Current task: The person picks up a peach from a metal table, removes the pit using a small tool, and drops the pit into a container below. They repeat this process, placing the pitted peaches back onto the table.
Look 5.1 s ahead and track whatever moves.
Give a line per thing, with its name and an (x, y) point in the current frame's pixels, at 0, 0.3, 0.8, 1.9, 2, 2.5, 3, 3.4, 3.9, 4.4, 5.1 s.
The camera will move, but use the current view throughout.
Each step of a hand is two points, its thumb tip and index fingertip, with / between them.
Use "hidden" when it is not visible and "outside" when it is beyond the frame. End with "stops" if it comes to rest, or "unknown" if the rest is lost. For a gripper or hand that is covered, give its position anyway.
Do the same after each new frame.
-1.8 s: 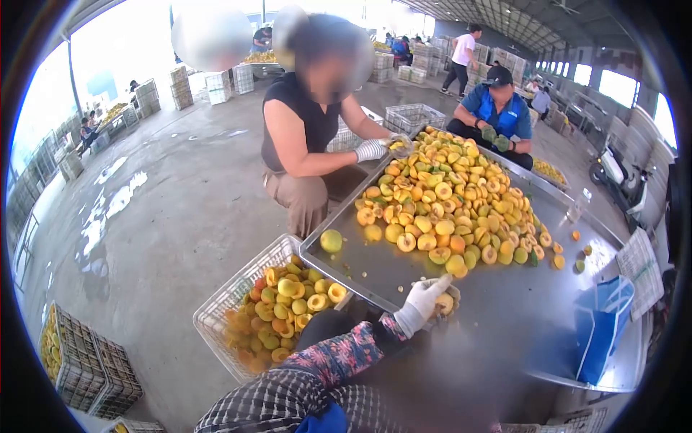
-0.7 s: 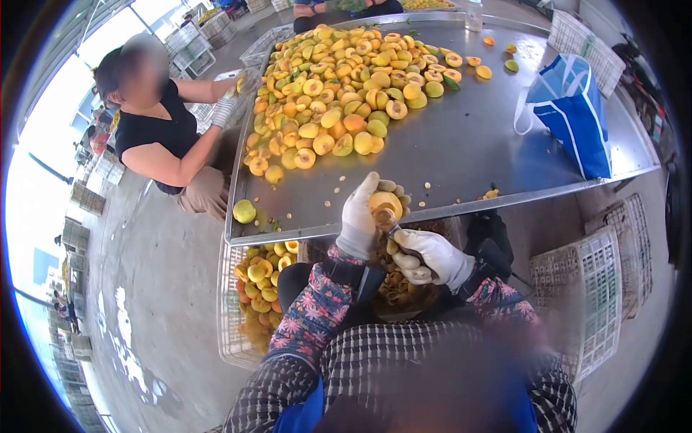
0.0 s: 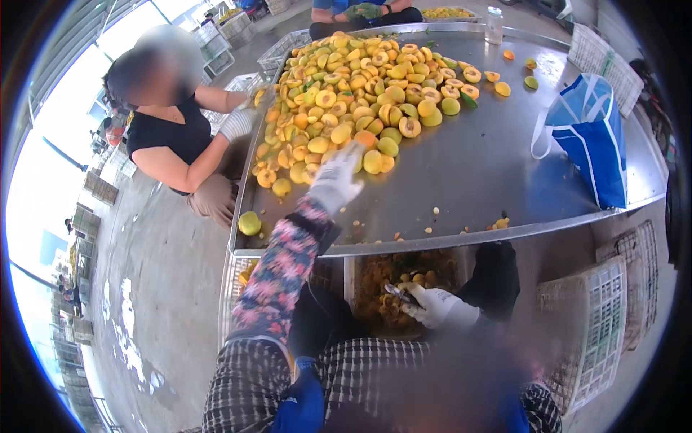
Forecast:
small metal pitting tool: (400, 293) (399, 288) (355, 214) (357, 247) (355, 253) (370, 254) (405, 304) (396, 288) (383, 236) (350, 224) (367, 255)
yellow peach half: (373, 161) (381, 161) (342, 200) (339, 236) (341, 234) (363, 232) hidden hidden hidden hidden hidden
yellow peach half: (310, 173) (310, 173) (310, 173) (310, 173) (310, 173) (310, 173) (310, 173) (313, 172) (321, 196) (340, 227) (349, 243)
left hand: (360, 180)/(359, 149) (383, 170)/(379, 143) (301, 183)/(333, 166) (311, 206)/(346, 206) (311, 204)/(345, 212) (331, 197)/(360, 209) (282, 249)/(265, 228) (318, 170)/(303, 162) (314, 185)/(321, 172) (316, 216)/(339, 205) (321, 216)/(347, 221)
right hand: (407, 309)/(405, 290) (409, 304)/(407, 287) (364, 235)/(370, 219) (369, 262)/(376, 254) (362, 265)/(370, 257) (376, 265)/(367, 271) (413, 317)/(420, 306) (402, 300)/(409, 291) (371, 261)/(382, 240) (341, 247)/(349, 228) (369, 277)/(378, 263)

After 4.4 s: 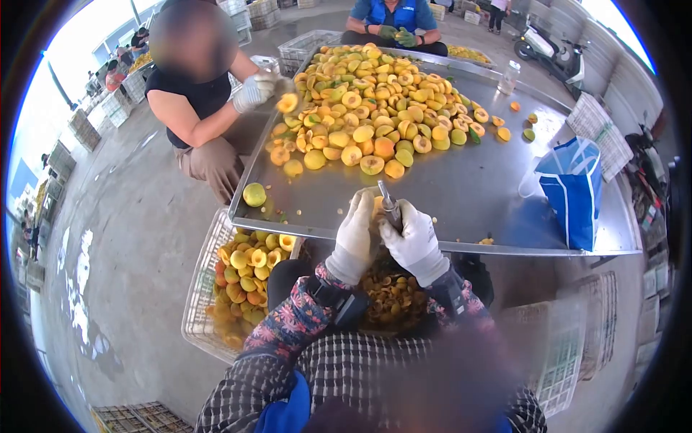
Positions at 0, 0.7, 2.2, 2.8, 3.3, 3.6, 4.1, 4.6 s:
small metal pitting tool: (389, 206) (391, 238) (386, 253) (406, 285) (395, 289) (396, 287) (395, 273) (376, 208)
yellow peach half: (376, 208) (382, 223) (380, 235) (378, 240) hidden hidden hidden hidden
yellow peach half: (372, 165) (372, 165) (372, 165) (372, 165) (372, 165) (376, 164) (376, 174) (367, 197)
left hand: (360, 192)/(379, 188) (364, 194)/(385, 203) (374, 203)/(388, 221) (377, 209)/(389, 225) (331, 175)/(324, 154) (379, 161)/(377, 147) (379, 166)/(380, 160) (341, 176)/(363, 176)
right hand: (377, 224)/(386, 209) (390, 258)/(400, 246) (389, 259)/(381, 270) (406, 298)/(408, 287) (403, 301)/(399, 283) (404, 298)/(400, 281) (401, 287)/(398, 271) (378, 226)/(387, 215)

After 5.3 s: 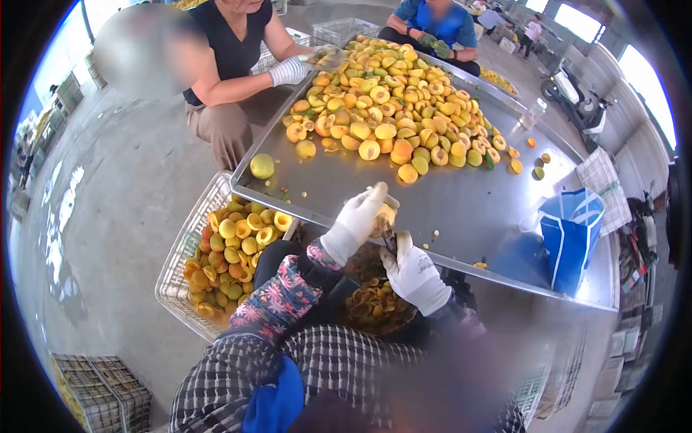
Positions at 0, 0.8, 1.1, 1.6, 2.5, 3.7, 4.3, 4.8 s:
small metal pitting tool: (389, 238) (382, 238) (381, 241) (385, 244) (411, 260) (389, 297) (419, 225) (405, 242)
yellow peach half: (384, 218) (382, 220) (384, 223) (388, 228) (411, 242) hidden hidden hidden
yellow-orange peach half: (408, 173) (408, 173) (408, 173) (408, 173) (408, 173) (414, 174) (401, 202) (403, 221)
left hand: (380, 189)/(390, 201) (369, 185)/(385, 203) (375, 189)/(388, 207) (393, 196)/(399, 217) (416, 208)/(420, 225) (421, 181)/(419, 158) (394, 178)/(409, 183) (398, 195)/(413, 203)
right hand: (387, 251)/(395, 242) (381, 254)/(389, 242) (381, 255)/(388, 240) (380, 259)/(377, 248) (416, 268)/(403, 278) (396, 310)/(393, 288) (415, 241)/(427, 225) (403, 253)/(412, 239)

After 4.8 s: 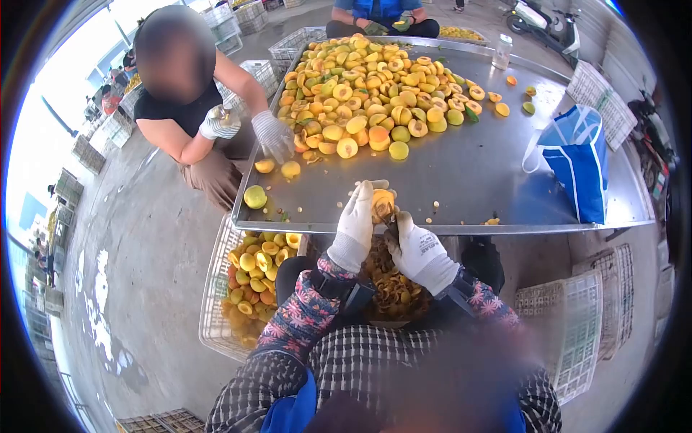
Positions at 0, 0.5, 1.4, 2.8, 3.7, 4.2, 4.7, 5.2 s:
small metal pitting tool: (390, 224) (385, 235) (393, 238) (410, 231) (376, 225) (378, 230) (387, 231) (408, 242)
yellow-orange peach half: (382, 205) (382, 211) (392, 217) hidden hidden hidden hidden hidden
greenish-yellow peach half: (399, 150) (399, 150) (399, 150) (380, 167) (366, 208) (369, 213) (379, 216) (402, 222)
left hand: (363, 183)/(385, 185) (366, 183)/(385, 202) (378, 185)/(393, 204) (370, 147)/(390, 148) (337, 180)/(370, 189) (346, 179)/(373, 199) (372, 178)/(383, 206) (406, 191)/(412, 217)
right hand: (391, 236)/(397, 219) (382, 249)/(385, 225) (387, 248)/(381, 249) (411, 247)/(412, 224) (373, 245)/(381, 229) (380, 246)/(384, 229) (386, 246)/(379, 250) (404, 256)/(399, 258)

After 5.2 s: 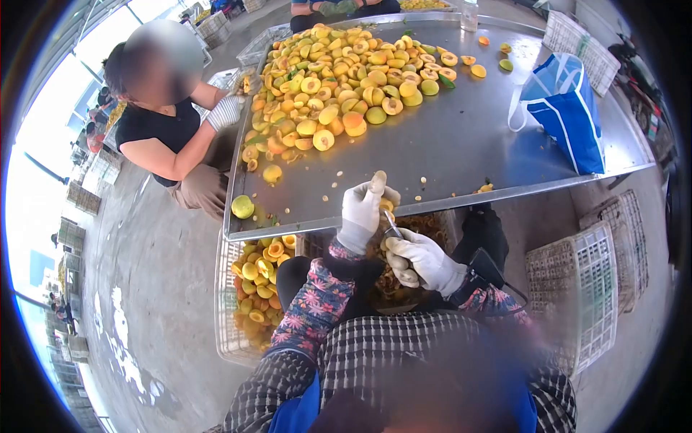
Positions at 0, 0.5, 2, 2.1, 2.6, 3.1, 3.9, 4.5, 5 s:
small metal pitting tool: (393, 226) (416, 275) (305, 176) (305, 182) (303, 183) (308, 188) (345, 220) (370, 241) hidden
yellow peach half: (272, 173) (272, 173) (281, 167) (280, 171) (285, 170) (299, 173) hidden hidden hidden
left hand: (381, 174)/(394, 199) (270, 217)/(278, 222) (266, 159)/(285, 151) (265, 160)/(286, 157) (268, 155)/(293, 158) (286, 148)/(308, 157) (241, 234)/(225, 221) (315, 119)/(304, 107) (315, 120)/(318, 114)
right hand: (391, 242)/(386, 245) (421, 281)/(413, 265) (308, 187)/(312, 174) (310, 190)/(313, 179) (302, 194)/(307, 198) (311, 199)/(314, 201) (408, 277)/(400, 259) (382, 253)/(376, 238) (443, 90)/(441, 88)

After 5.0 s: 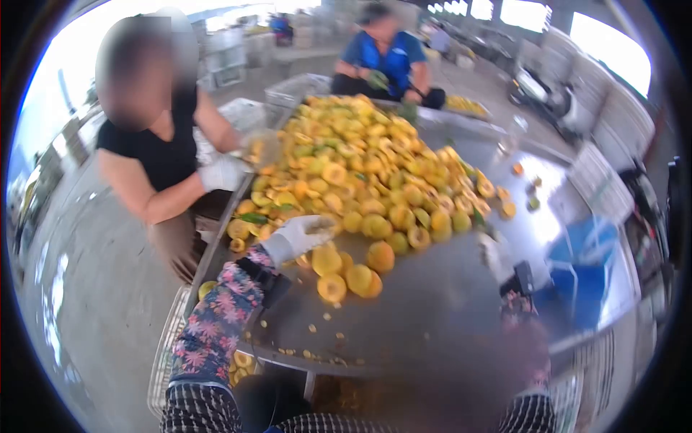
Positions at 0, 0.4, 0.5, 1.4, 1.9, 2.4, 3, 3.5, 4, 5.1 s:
small metal pitting tool: hidden hidden hidden (393, 224) (413, 167) (387, 218) (359, 341) outside outside (353, 373)
large yellow peach half: hidden hidden hidden hidden hidden (326, 213) (340, 319) (326, 425) outside (340, 362)
bunch of yellow peach halves: (400, 214) (390, 210) (391, 210) (367, 278) (347, 273) (343, 269) (355, 279) stops
left hand: (333, 239)/(337, 226) (351, 180)/(335, 161) (357, 178)/(340, 158) (350, 252)/(357, 229) (344, 186)/(341, 171) (333, 217)/(329, 202) (305, 293)/(340, 281) (299, 415)/(324, 395) outside (309, 349)/(335, 335)
right hand: (481, 239)/(478, 234) (488, 199)/(491, 195) (479, 193)/(481, 189) (396, 230)/(389, 218) (412, 176)/(410, 170) (382, 222)/(387, 215) (339, 356)/(358, 332) outside outside (345, 389)/(356, 376)

